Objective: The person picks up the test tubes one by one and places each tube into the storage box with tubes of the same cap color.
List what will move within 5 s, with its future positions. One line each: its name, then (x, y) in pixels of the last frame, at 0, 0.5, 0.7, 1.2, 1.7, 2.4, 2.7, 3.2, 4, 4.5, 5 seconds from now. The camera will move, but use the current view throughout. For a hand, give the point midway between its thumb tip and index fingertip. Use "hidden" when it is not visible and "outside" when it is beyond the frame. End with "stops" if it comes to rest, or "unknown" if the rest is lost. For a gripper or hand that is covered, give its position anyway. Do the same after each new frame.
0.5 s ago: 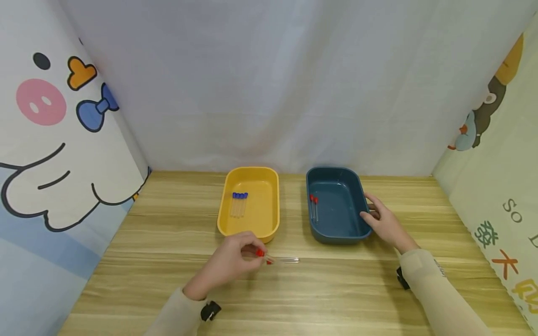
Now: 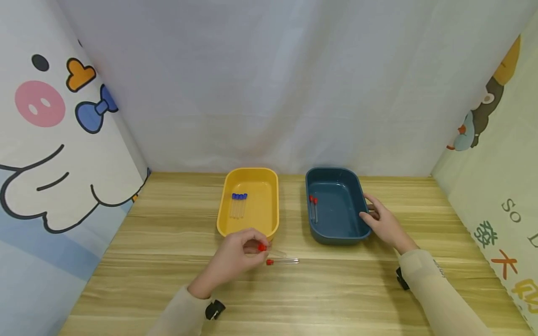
clear test tube with red cap: (274, 252) (271, 246) (270, 244) (268, 239) (270, 228) (279, 223) (290, 215) (308, 204) (320, 199) (323, 201) (324, 202)
left hand: (266, 247) (269, 235) (270, 227) (270, 220) (271, 217) (282, 220) (291, 212) (308, 201) (318, 198) (319, 200) (321, 201)

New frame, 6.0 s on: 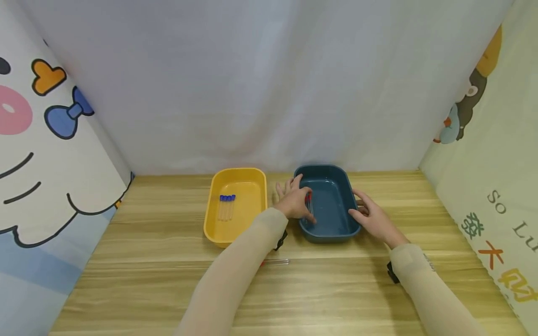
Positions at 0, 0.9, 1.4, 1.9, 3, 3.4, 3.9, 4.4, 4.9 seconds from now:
left hand: (309, 204) (308, 197) (299, 191) (294, 193) (288, 229) (282, 242) (278, 255) (268, 258) (265, 261)

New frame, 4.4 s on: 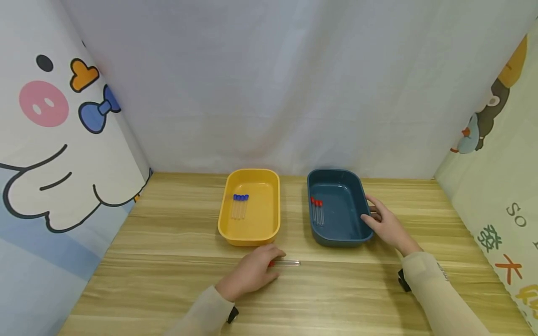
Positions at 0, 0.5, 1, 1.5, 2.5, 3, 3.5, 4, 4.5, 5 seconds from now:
clear test tube with red cap: (284, 262) (285, 266) (289, 267) (289, 255) (292, 243) (288, 232) (277, 230) (278, 234) (291, 237) (289, 226)
left hand: (279, 259) (275, 262) (282, 257) (287, 243) (289, 224) (284, 213) (287, 217) (291, 228) (293, 231) (296, 217)

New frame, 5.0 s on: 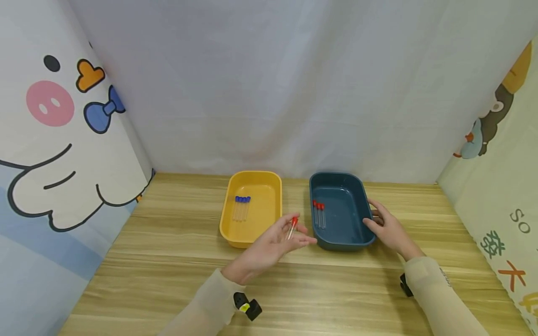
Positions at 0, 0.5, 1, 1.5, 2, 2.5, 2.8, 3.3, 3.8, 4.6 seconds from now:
clear test tube with red cap: (292, 229) (290, 225) (291, 230) (306, 232) (320, 216) (330, 202) (334, 200) (334, 203) (331, 209) (326, 214)
left hand: (298, 220) (295, 216) (292, 225) (306, 229) (319, 213) (329, 201) (332, 200) (331, 203) (329, 210) (324, 216)

